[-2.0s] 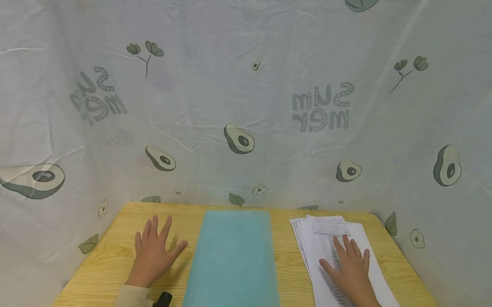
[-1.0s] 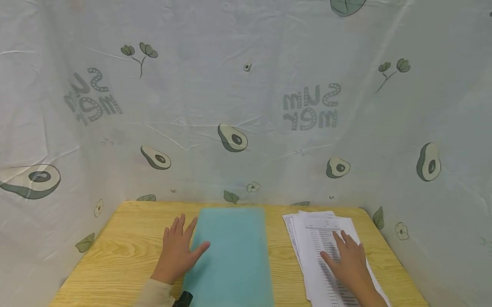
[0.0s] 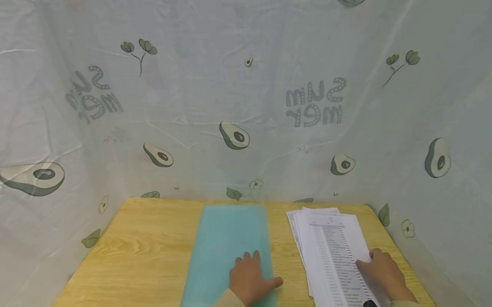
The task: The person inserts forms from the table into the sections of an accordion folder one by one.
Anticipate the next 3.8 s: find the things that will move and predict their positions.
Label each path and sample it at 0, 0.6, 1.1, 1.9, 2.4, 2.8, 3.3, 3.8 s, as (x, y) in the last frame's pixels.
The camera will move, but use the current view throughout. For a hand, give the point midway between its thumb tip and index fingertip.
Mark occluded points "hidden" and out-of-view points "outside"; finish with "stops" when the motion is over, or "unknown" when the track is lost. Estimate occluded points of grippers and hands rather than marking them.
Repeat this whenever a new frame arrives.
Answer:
light blue accordion folder: (231, 254) (232, 253) (227, 254) (216, 254) (227, 250) stops
white form with gray table: (341, 258) (341, 258) (341, 258) (335, 257) (329, 258) (328, 246) (323, 242) (307, 238)
left hand: (274, 266) (272, 275) (268, 261) (251, 262) (243, 240) (237, 240) (240, 246) (242, 246)
right hand: (371, 262) (370, 262) (370, 264) (370, 259) (363, 256) (362, 241) (358, 238) (341, 234)

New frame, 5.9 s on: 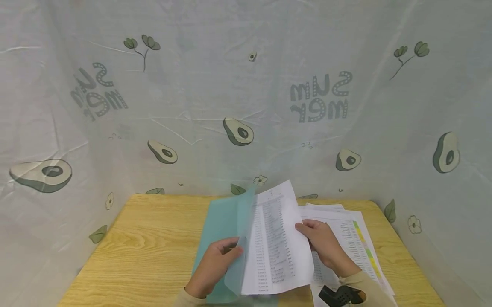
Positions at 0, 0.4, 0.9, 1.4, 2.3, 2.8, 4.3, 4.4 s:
white form with gray table: (273, 241) (270, 239) (260, 244) (260, 245) (257, 245) (257, 247) (253, 247) (253, 247)
right hand: (299, 224) (297, 224) (281, 230) (289, 239) (272, 243) (271, 250) (364, 256) (367, 261)

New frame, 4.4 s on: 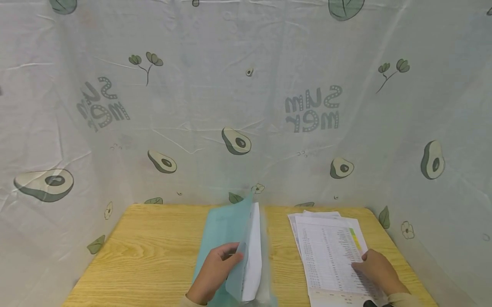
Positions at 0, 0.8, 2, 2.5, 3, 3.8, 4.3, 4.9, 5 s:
form with green and yellow highlights: (335, 260) (335, 260) (332, 261) (329, 256) (323, 246) (314, 245) (305, 247) (292, 250) (291, 250)
right hand: (364, 266) (365, 266) (365, 263) (360, 256) (354, 242) (345, 242) (334, 242) (322, 244) (321, 244)

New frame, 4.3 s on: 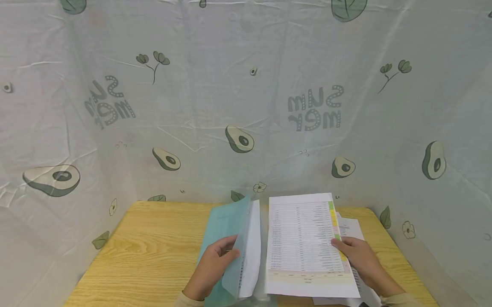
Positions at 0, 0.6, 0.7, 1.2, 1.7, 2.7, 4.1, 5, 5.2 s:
form with green and yellow highlights: (307, 243) (295, 246) (293, 246) (285, 247) (276, 249) (272, 253) (265, 254) stops
right hand: (336, 240) (324, 242) (322, 242) (314, 242) (302, 244) (296, 253) (276, 255) (272, 253) (270, 254)

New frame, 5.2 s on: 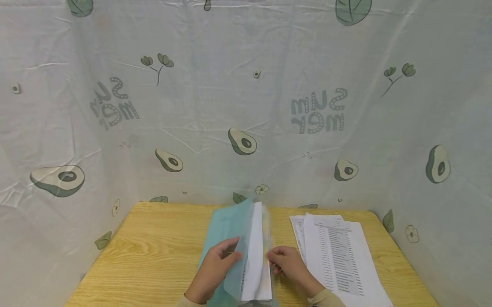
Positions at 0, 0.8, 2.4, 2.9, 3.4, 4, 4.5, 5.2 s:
white form with gray table: (343, 263) (343, 263) (343, 263) (342, 259) (339, 257) (330, 241) (323, 239) (316, 240)
left hand: (248, 245) (246, 242) (249, 243) (250, 242) (248, 241) (245, 239) (240, 236) (237, 235)
right hand: (271, 256) (322, 253) (368, 270) (370, 271) (372, 264) (359, 247) (352, 243) (345, 243)

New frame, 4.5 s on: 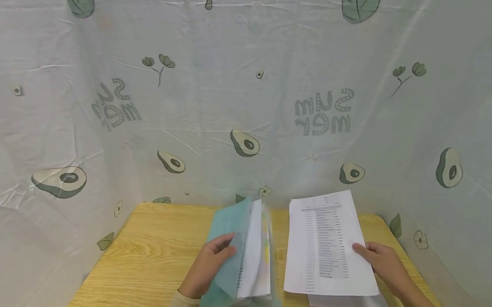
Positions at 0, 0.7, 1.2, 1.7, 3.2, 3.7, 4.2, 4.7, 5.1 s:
white form with gray table: (327, 244) (320, 245) (308, 247) (293, 250) (281, 258) stops
right hand: (358, 249) (350, 249) (336, 250) (320, 253) (301, 257) (300, 262) (298, 260) (298, 258) (294, 259)

